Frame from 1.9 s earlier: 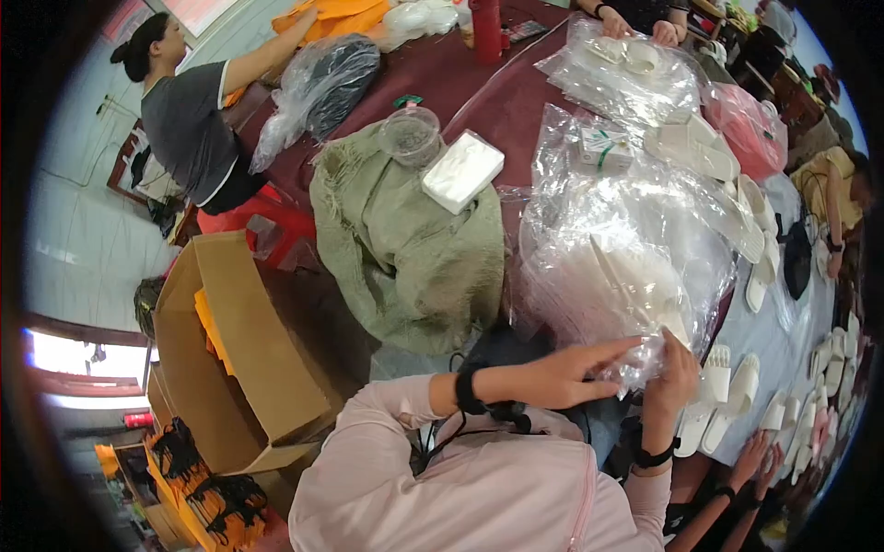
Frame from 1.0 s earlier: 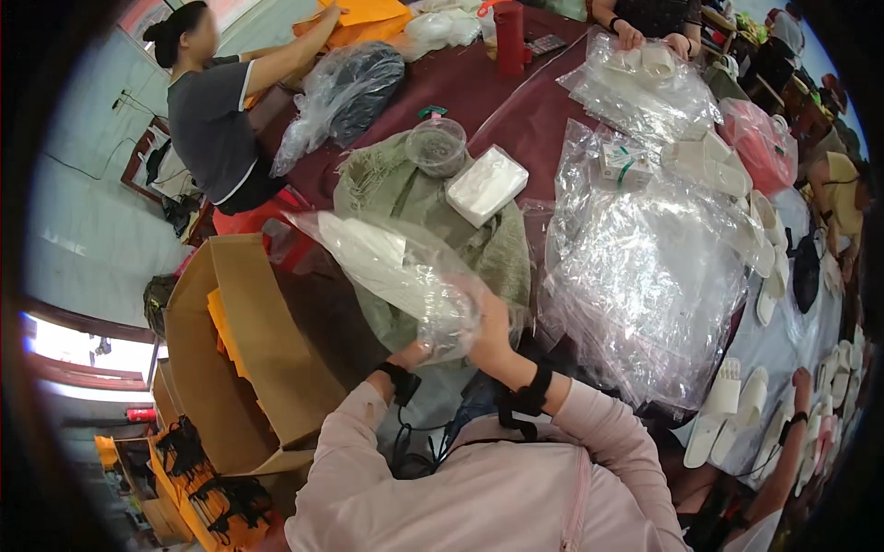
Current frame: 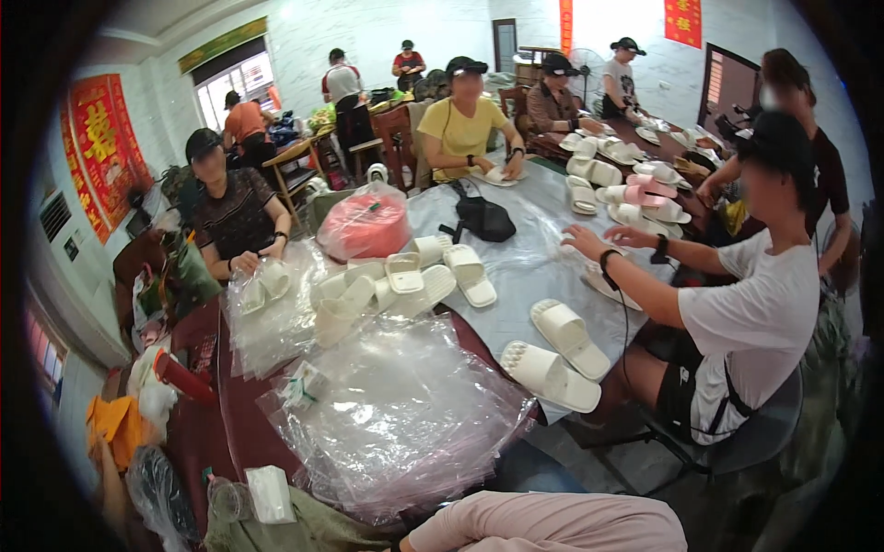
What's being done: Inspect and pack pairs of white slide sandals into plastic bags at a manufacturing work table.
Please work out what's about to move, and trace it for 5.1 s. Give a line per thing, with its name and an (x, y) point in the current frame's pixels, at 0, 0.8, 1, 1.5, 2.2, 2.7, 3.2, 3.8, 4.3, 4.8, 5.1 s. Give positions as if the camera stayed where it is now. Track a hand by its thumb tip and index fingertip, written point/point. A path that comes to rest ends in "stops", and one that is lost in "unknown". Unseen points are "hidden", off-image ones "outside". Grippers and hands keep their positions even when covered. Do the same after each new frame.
pair of white slide sandals: (559, 359) (559, 359) (559, 359) (549, 355) (546, 343) (483, 449) (470, 469) (453, 429) (408, 418) stops
clear plastic bag: hidden hidden hidden (403, 420) (400, 424) (394, 411) (408, 407) (408, 405) (418, 403) (412, 408) (410, 408)
left hand: (390, 523)/(384, 512) outside outside (398, 510)/(402, 514) (414, 472)/(406, 451) (403, 459)/(389, 428) (386, 447)/(385, 421) (408, 440)/(402, 410) (418, 454)/(407, 423) (401, 471)/(381, 445) (406, 464)/(383, 442)
right hand: outside outside/(381, 540) (455, 458)/(444, 442) (548, 386)/(548, 376) (541, 355)/(540, 342) (521, 460)/(487, 444) (490, 488)/(464, 478) (443, 459)/(442, 450) (397, 449)/(393, 434) (412, 469)/(402, 453) (383, 433)/(388, 424)

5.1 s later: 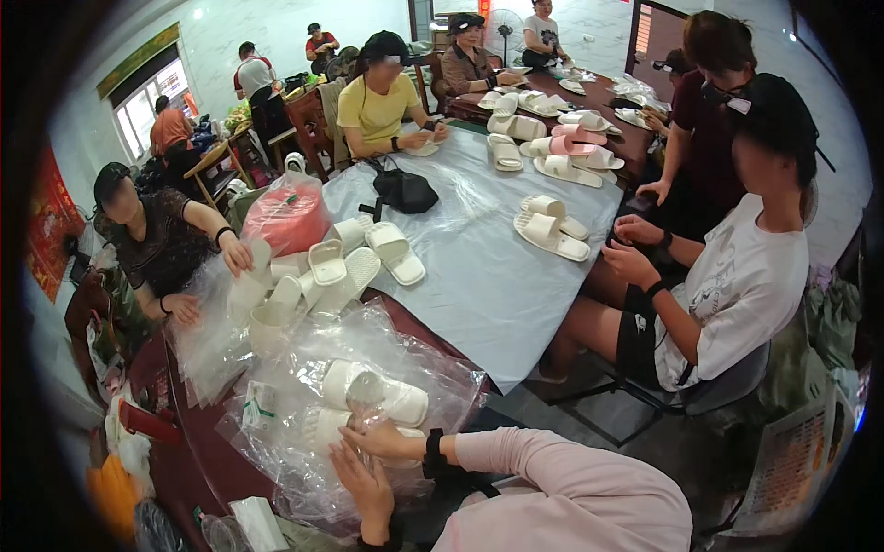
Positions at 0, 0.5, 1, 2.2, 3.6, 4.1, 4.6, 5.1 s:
pair of white slide sandals: (366, 411) (382, 385) (406, 372) (379, 398) (360, 394) (353, 399) (371, 413) (379, 368)
clear plastic bag: (362, 403) (368, 382) (388, 369) (375, 398) (362, 401) (363, 411) (384, 415) (386, 355)
left hand: (371, 462)/(344, 444) (352, 462)/(330, 452) (377, 454)/(342, 442) (380, 462)/(385, 454) (397, 468)/(394, 469) (364, 452)/(356, 440) (409, 473)/(405, 453) outside
right hand: (342, 434)/(345, 423) (358, 397)/(366, 402) (411, 369)/(409, 358) (368, 415)/(370, 398) (429, 435)/(410, 417) (449, 468)/(433, 472) (435, 418)/(399, 407) (455, 355)/(442, 335)

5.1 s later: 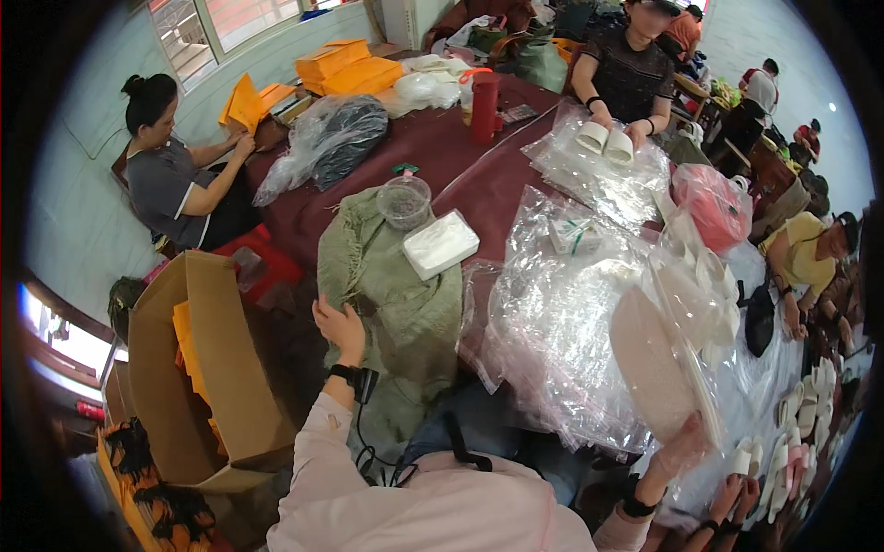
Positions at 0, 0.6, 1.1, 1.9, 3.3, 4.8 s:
pair of white slide sandals: (663, 362) (387, 304) (374, 322) hidden hidden hidden
clear plastic bag: (666, 362) (389, 308) (381, 337) hidden hidden hidden
green woven sack: (391, 304) (381, 320) (373, 293) (353, 303) (394, 301) (397, 300)
left hand: (349, 306)/(323, 296) (283, 300)/(291, 301) (286, 302)/(303, 296) (249, 276)/(272, 264) (443, 269)/(430, 233) (416, 372)/(407, 359)
right hand: (687, 431)/(697, 414) (440, 355)/(427, 335) (391, 344)/(397, 312) (397, 412)/(382, 363) (449, 405)/(450, 401) (456, 374)/(468, 351)

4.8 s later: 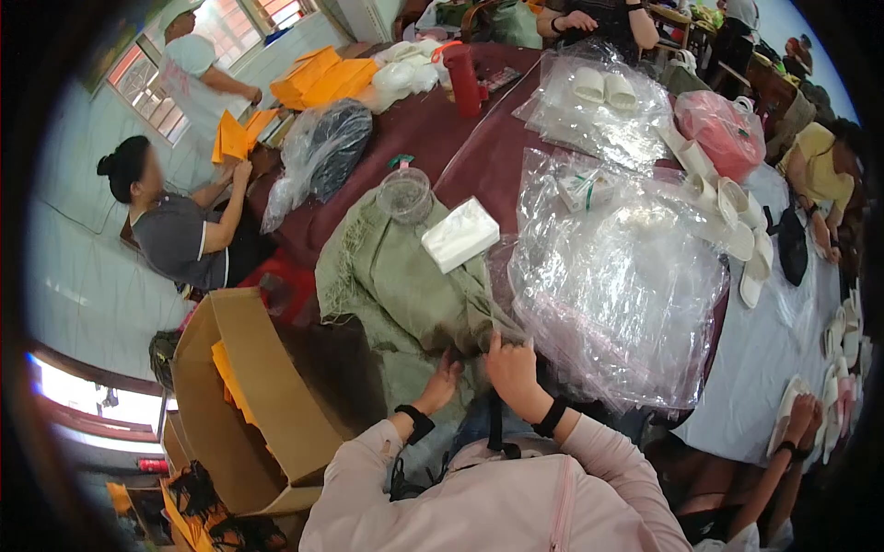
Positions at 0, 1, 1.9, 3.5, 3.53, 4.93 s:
pair of white slide sandals: (791, 411) (791, 411) (791, 411) (734, 432) (726, 433) (722, 403)
green woven sack: (412, 297) (407, 314) (405, 282) stops
left hand: (450, 362)/(440, 350) (398, 443)/(389, 439) (541, 337)/(549, 313) (573, 326)/(586, 295) (574, 324)/(588, 291) (626, 347)/(646, 331)
right hand: (488, 357)/(495, 332) (491, 364)/(482, 338) (594, 375)/(602, 354) (664, 395)/(667, 381) (652, 399)/(655, 385) (646, 372)/(658, 362)

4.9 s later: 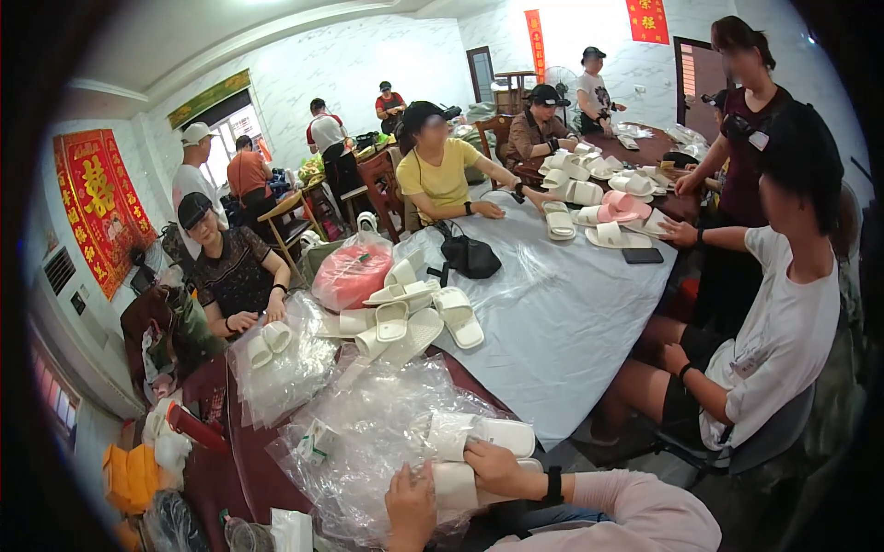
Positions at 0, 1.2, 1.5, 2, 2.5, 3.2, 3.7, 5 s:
pair of white slide sandals: (477, 458) (422, 457) (411, 452) (403, 443) (411, 434) (431, 438) (446, 442) (385, 465)
clear plastic bag: (394, 442) (404, 446) (399, 444) (406, 445) (409, 443) (426, 442) (432, 445) (417, 460)
left hand: (433, 485)/(429, 464) (432, 498)/(405, 485) (428, 487)/(407, 479) (428, 490)/(428, 481) (429, 520)/(401, 480) (432, 521)/(416, 478) (436, 493)/(440, 484) (443, 500)/(463, 498)
right hand: (471, 471)/(466, 460) (438, 452)/(436, 443) (435, 448)/(432, 440) (421, 456)/(415, 432) (473, 492)/(458, 472) (491, 432)/(502, 451) (466, 444)/(466, 466) (446, 492)/(436, 496)

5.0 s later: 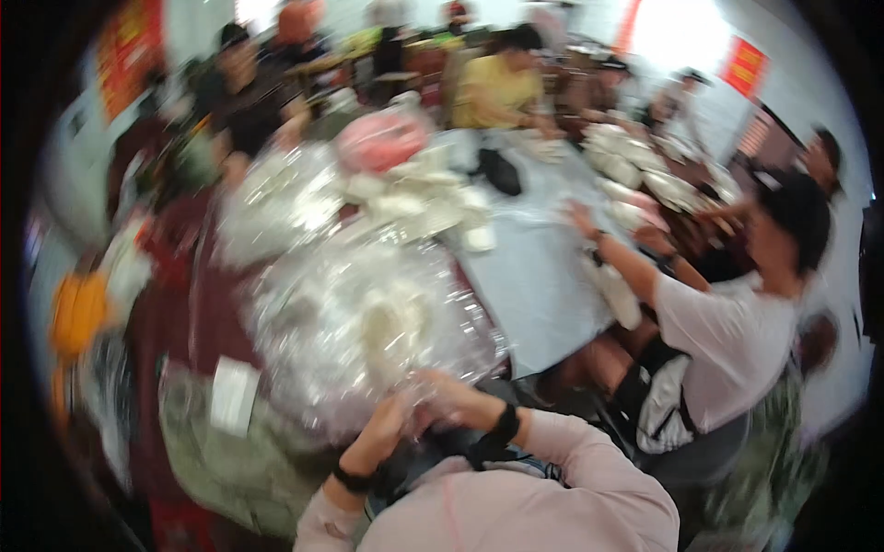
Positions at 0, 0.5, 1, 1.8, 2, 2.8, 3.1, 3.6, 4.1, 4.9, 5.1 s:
pair of white slide sandals: (394, 331) (357, 338) (272, 524) hidden hidden hidden hidden hidden hidden hidden hidden
clear plastic bag: (394, 345) (369, 342) (289, 524) hidden hidden hidden hidden hidden hidden hidden hidden
green woven sack: (235, 455) (235, 455) (244, 468) (250, 482) (252, 479) hidden hidden hidden hidden hidden hidden
bundle of labels with green band: (280, 311) (280, 311) (280, 311) (280, 311) (280, 311) (275, 311) (301, 317) (316, 308) (312, 292) stops
left hand: (408, 396)/(427, 400) (275, 504)/(269, 504) (348, 508)/(343, 501) (361, 508)/(359, 498) (346, 486)/(338, 486) (286, 328)/(270, 302) (305, 329)/(289, 307) (319, 322)/(297, 301) (319, 306)/(293, 287) (365, 387)/(347, 362) (373, 398)/(357, 371)
right hand: (414, 388)/(401, 390) (440, 375)/(427, 369) (309, 524)/(291, 520) (311, 462)/(292, 440) (375, 387)/(364, 357) (398, 389)/(384, 359) (401, 388)/(376, 362) (408, 390)/(379, 367) (407, 393)/(380, 370) (408, 392)/(380, 368) (414, 385)/(388, 361)

